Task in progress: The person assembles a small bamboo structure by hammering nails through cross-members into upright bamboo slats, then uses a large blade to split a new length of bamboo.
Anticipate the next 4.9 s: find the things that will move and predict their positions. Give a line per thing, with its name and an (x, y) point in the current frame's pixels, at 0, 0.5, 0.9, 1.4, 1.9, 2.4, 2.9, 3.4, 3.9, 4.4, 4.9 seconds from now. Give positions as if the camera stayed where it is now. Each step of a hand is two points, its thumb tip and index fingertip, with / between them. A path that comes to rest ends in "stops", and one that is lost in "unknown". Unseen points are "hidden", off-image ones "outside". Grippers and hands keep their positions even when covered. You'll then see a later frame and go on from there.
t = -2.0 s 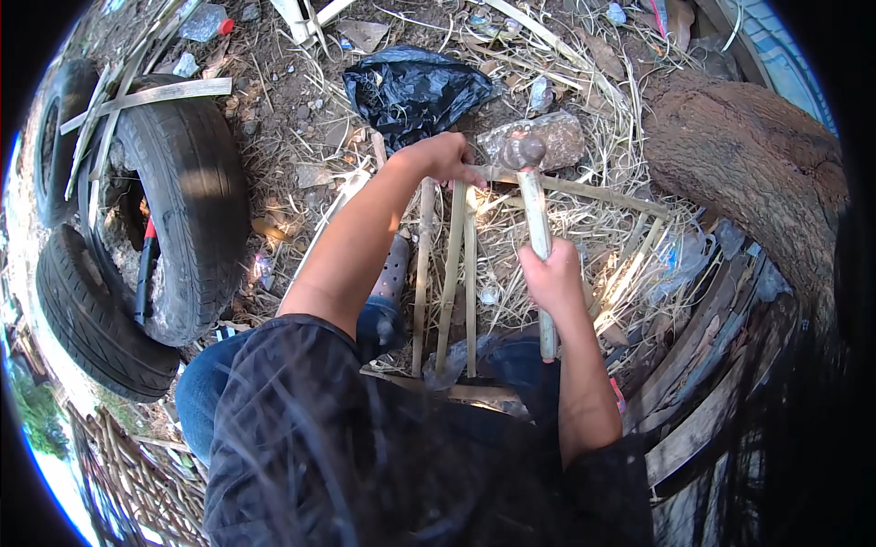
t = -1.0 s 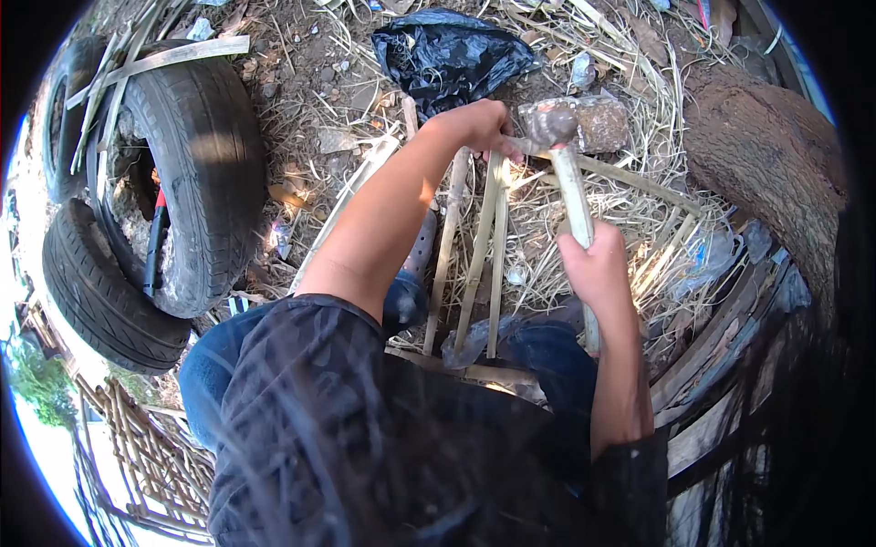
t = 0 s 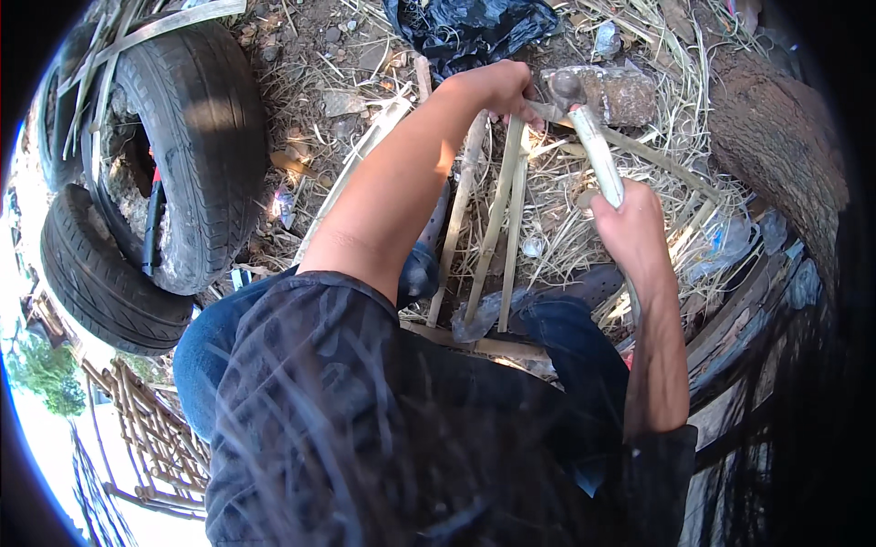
hammer with pale handle: (604, 167) (609, 163) (616, 153) (617, 153) (616, 166) (623, 166) (649, 177) (717, 387) (741, 441) (747, 430) (695, 393)
nailed bamboo frame: (623, 142) (626, 147) (635, 141) (637, 140) (634, 147) (604, 138) (614, 135) (663, 280) (642, 467) (659, 455) (708, 399)
left hand: (538, 126)/(521, 109) (542, 128)/(524, 109) (541, 124)/(523, 107) (544, 120)/(526, 104) (544, 127)/(525, 108) (549, 133)/(529, 116) (536, 119)/(518, 105) (553, 332)/(555, 317) (515, 525)/(532, 514) (551, 506)/(557, 496) (595, 463)/(594, 457)
right hand: (600, 193)/(610, 207) (607, 196)/(617, 210) (605, 195)/(615, 211) (618, 186)/(626, 203) (614, 199)/(623, 217) (626, 203)/(635, 217) (625, 219)/(629, 235) (682, 414)/(682, 423) (707, 441)/(703, 446) (711, 435)/(705, 436) (627, 453)/(651, 447)

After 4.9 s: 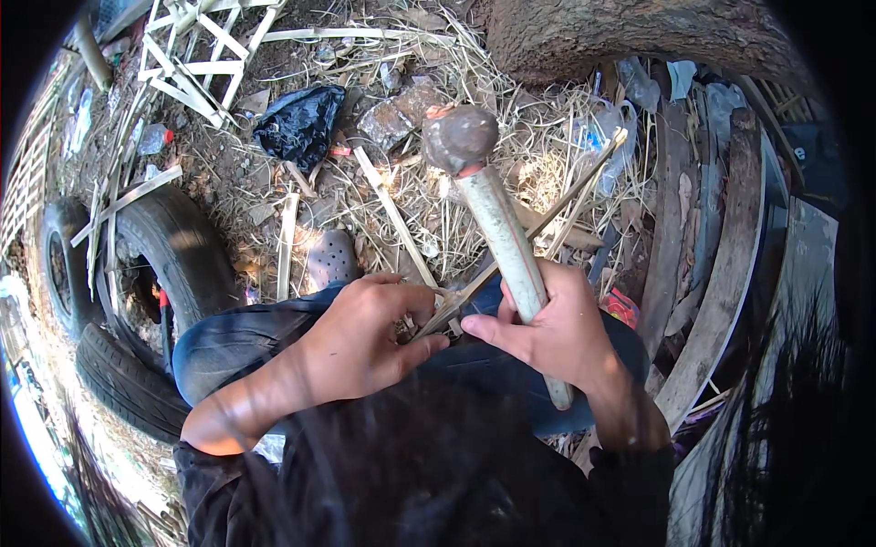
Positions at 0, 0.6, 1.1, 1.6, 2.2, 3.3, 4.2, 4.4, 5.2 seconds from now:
hammer with pale handle: (504, 235) (479, 245) (518, 232) (490, 185) (404, 137) (565, 183) (600, 221) (578, 226) (578, 226)
nailed bamboo frame: (531, 232) (516, 246) (480, 225) (488, 149) (452, 130) (437, 133) (454, 134) stops
flat bamboo slat: (397, 222) (397, 222) (397, 222) (397, 222) (397, 222) (397, 222) (397, 222) (397, 222) (413, 237)
left hand: (436, 342)/(419, 330) (428, 349)/(421, 332) (398, 307)/(400, 276) (349, 223)/(343, 196) (318, 216)/(318, 182) (383, 191)/(378, 176) (372, 158)/(362, 144) (375, 161)/(358, 147) (377, 163)/(356, 151)
right hand: (476, 325)/(509, 312) (466, 320)/(482, 309) (475, 296)/(501, 297) (463, 224)/(482, 217) (384, 152)/(402, 139) (550, 214)/(556, 205) (596, 227)/(606, 220) (498, 214)/(498, 200) (399, 209)/(401, 202)

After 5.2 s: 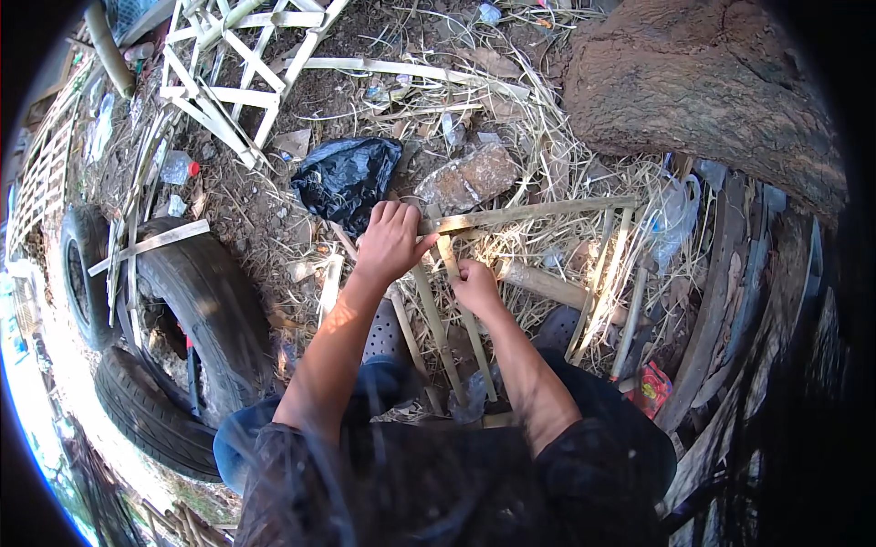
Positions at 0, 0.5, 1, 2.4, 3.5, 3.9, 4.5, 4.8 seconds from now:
nailed bamboo frame: (520, 213) (518, 208) (509, 193) (512, 202) (507, 203) (503, 203) (505, 202) (522, 199)
right hand: (451, 279)/(453, 271) (461, 281)/(460, 275) (465, 277)/(460, 273) (467, 280)/(462, 273) (467, 282)/(461, 274) (466, 279)/(460, 272) (463, 248)/(471, 236) (456, 217)/(462, 210)

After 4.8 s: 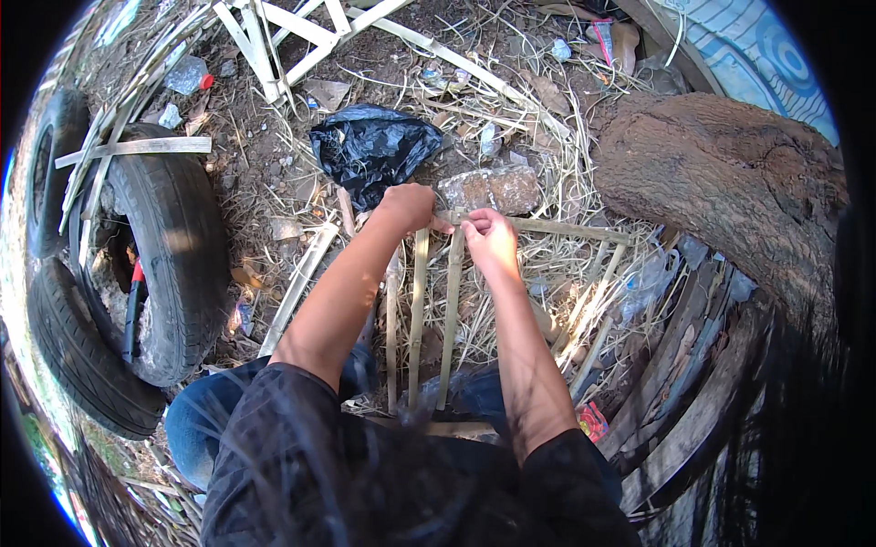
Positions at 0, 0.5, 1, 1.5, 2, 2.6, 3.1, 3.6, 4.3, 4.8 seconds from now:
hammer with pale handle: (593, 356) (593, 356) (593, 356) (593, 356) (593, 356) (593, 356) (593, 356) (593, 356) (591, 358) (641, 354)
left hand: (449, 238)/(419, 216) (450, 231)/(420, 217) (448, 231)/(423, 215) (448, 229)/(425, 213) (449, 229)/(427, 211) (451, 228)/(425, 210) (449, 227)/(422, 217) (450, 228)/(421, 216) (447, 225)/(418, 207) (438, 222)/(422, 208)
right hand: (463, 223)/(469, 218) (462, 219)/(467, 217) (454, 247)/(473, 232) (451, 253)/(451, 241) (452, 258)/(451, 244) (452, 255)/(452, 244) (453, 255)/(452, 246) (459, 265)/(467, 249) (572, 371)/(571, 369) (617, 395)/(620, 401)

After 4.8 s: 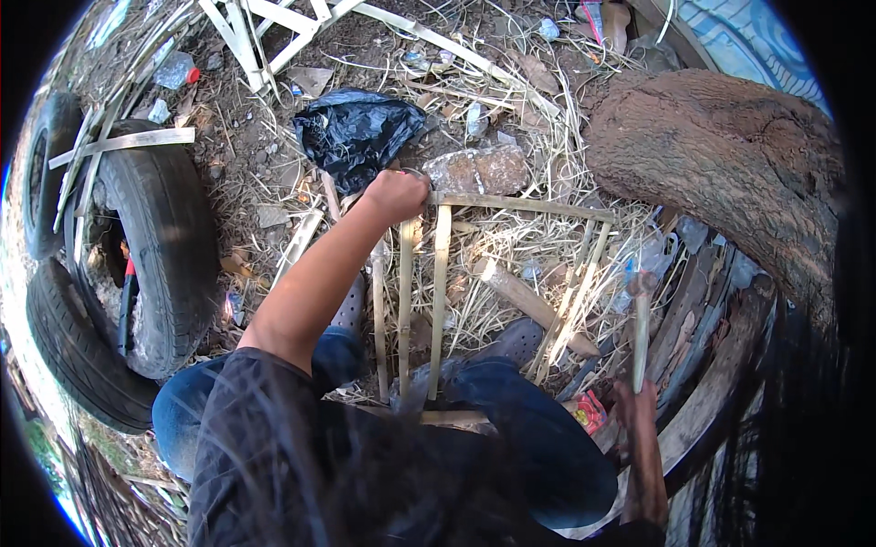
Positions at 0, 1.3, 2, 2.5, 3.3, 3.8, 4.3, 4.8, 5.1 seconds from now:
hammer with pale handle: (641, 342) (488, 245) (497, 229) (496, 229) (506, 221) (515, 221) (506, 221) (509, 226) (523, 237)
right hand: (616, 385)/(619, 391) (490, 298)/(498, 310) (494, 298)/(497, 306) (493, 294)/(501, 307) (495, 290)/(503, 301) (500, 289)/(510, 295) (496, 291)/(504, 301) (500, 292)/(507, 302) (497, 299)/(507, 309)

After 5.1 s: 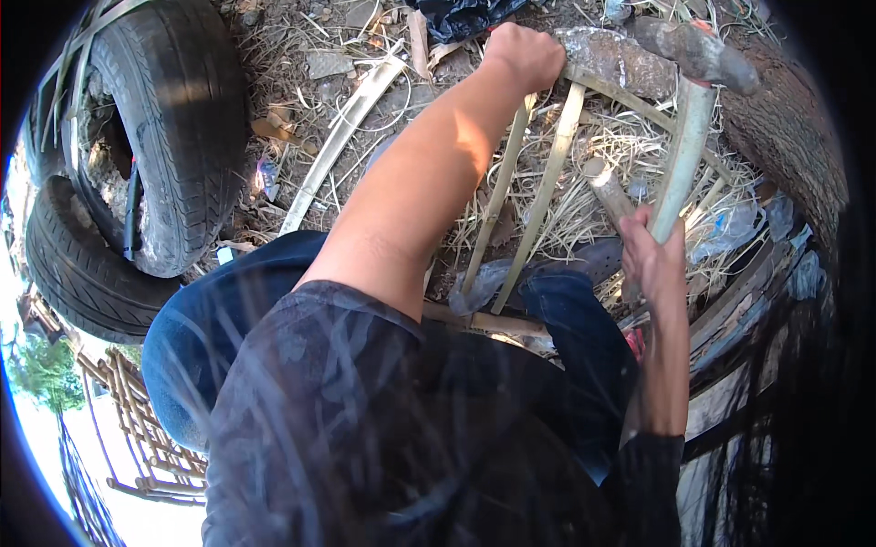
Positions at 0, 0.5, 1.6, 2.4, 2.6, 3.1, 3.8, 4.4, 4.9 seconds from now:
hammer with pale handle: (682, 164) (692, 170) (652, 160) (657, 313) (653, 301) (663, 312) stops
nailed bamboo frame: (632, 104) (631, 104) (632, 108) (702, 193) (702, 238) (694, 383) (765, 456) hidden hidden
flat bamboo slat: (542, 196) (543, 198) (546, 199) (604, 266) (614, 306) (602, 431) (699, 472) hidden hidden
left hand: (548, 64)/(538, 68) (550, 68)/(542, 70) (548, 64)/(537, 68) (584, 159)/(578, 138) (592, 253)/(592, 227) (547, 449)/(588, 415) unknown
right hand: (626, 221)/(631, 236) (629, 218)/(636, 228) (625, 219)/(628, 229) (631, 322)/(631, 326) (634, 328)/(643, 327) (723, 393)/(771, 372) (766, 487)/(771, 504) unknown

